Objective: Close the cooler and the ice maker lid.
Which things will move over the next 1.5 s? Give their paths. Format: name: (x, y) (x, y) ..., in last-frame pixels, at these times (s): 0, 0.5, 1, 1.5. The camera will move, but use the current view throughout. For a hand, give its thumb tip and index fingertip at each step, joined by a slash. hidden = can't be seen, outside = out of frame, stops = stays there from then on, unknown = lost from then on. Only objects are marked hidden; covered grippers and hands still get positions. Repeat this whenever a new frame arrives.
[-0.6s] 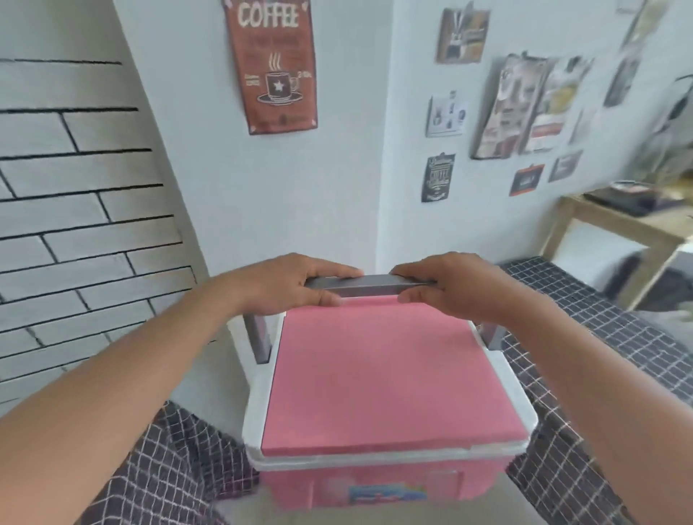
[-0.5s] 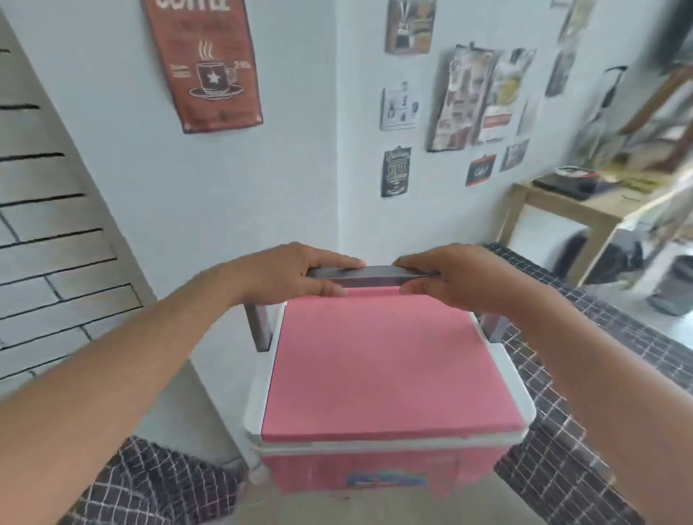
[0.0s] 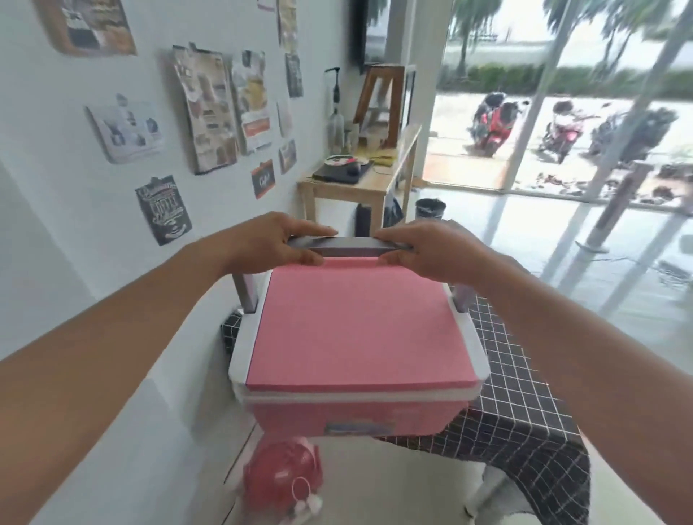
pink cooler with gray handle: (358, 338) (420, 298) (428, 276) (424, 287)
left hand: (326, 261)/(340, 230) (403, 234)/(414, 218) (416, 236)/(424, 224) (415, 233)/(414, 231)
right hand: (380, 256)/(371, 229) (438, 233)/(437, 217) (443, 240)/(442, 233) (440, 235)/(446, 243)

